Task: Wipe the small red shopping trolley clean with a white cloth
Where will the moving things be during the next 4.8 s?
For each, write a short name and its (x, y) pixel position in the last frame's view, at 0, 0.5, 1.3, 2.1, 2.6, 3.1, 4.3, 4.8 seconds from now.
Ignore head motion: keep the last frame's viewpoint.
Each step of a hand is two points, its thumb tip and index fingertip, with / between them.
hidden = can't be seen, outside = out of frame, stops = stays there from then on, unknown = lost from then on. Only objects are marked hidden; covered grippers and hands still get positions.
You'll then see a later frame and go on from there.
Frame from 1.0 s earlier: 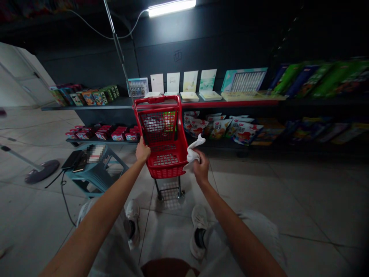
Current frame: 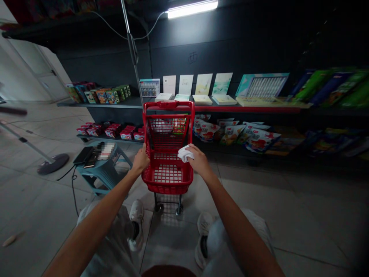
small red shopping trolley: (169, 154) (168, 156) (171, 162) (174, 164) (176, 165) (176, 164) (172, 166) (165, 164)
white cloth: (185, 153) (184, 141) (161, 127) (158, 132) (162, 138) (158, 138) (158, 128) (167, 131)
right hand: (189, 157)/(183, 150) (188, 144)/(183, 139) (167, 128)/(164, 123) (163, 138)/(158, 128) (165, 145)/(158, 138) (161, 141)/(160, 141) (187, 126)/(186, 121) (190, 144)/(200, 131)

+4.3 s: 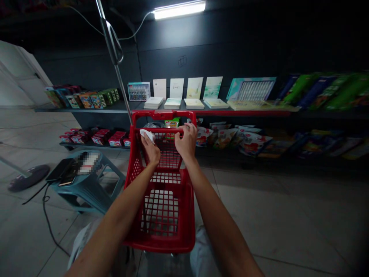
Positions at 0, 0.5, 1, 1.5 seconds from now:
small red shopping trolley: (162, 182) (156, 179) stops
white cloth: (147, 136) (157, 140) (170, 142) (148, 142)
left hand: (152, 144)/(143, 133) (165, 147)/(160, 136) (173, 151)/(178, 147) (154, 146)/(151, 139)
right hand: (179, 135)/(177, 129) (182, 154)/(192, 139) stops

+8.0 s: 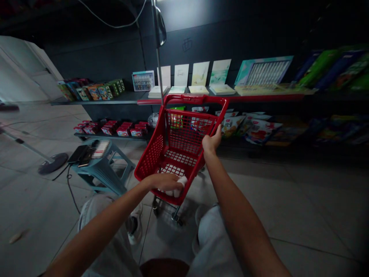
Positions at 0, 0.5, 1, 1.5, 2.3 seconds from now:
small red shopping trolley: (179, 149) (174, 144) (171, 136) stops
white cloth: (180, 185) (158, 170) (146, 154) (154, 148) (148, 139)
left hand: (181, 187)/(179, 192) (151, 188)/(156, 177) (139, 166)/(142, 152) (150, 157)/(151, 145) (145, 146)/(145, 138)
right hand: (207, 137)/(218, 122) (196, 139)/(202, 123) (181, 140)/(181, 137) (176, 138)/(176, 138) (209, 127)/(206, 127)

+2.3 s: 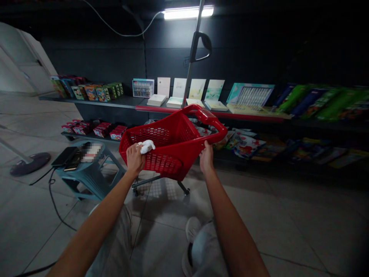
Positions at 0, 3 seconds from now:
white cloth: (146, 146) (165, 150)
left hand: (142, 153)/(143, 145) (171, 162)/(169, 152)

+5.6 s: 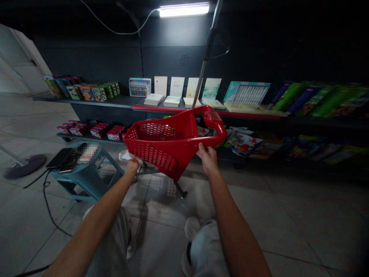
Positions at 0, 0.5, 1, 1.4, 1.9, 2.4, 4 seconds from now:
white cloth: hidden hidden (172, 167) (176, 152) (184, 158) (184, 160) hidden
right hand: (200, 143)/(199, 143) (198, 143)/(197, 141) (198, 142)/(198, 142) (197, 143)/(196, 142) (198, 143)/(197, 142) (192, 153)/(189, 163) unknown

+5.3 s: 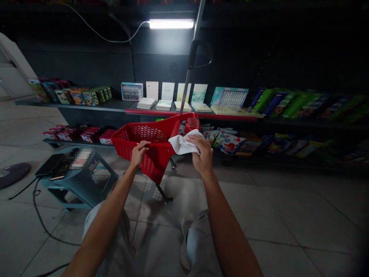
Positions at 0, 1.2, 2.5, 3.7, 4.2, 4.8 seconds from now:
small red shopping trolley: (157, 144) (159, 141) (156, 146) (155, 147) (156, 148) (156, 151)
white cloth: (184, 143) (159, 146) (186, 132) (177, 142) (185, 148) (185, 160)
left hand: (146, 148)/(151, 144) (154, 157)/(151, 148) (123, 146)/(127, 152) (110, 131)/(115, 131) (161, 137)/(154, 145) (160, 140)/(152, 148)
right hand: (193, 149)/(185, 141) (162, 152)/(158, 145) (189, 137)/(187, 133) (182, 149)/(178, 144) (187, 155)/(183, 147) (185, 168)/(183, 160)

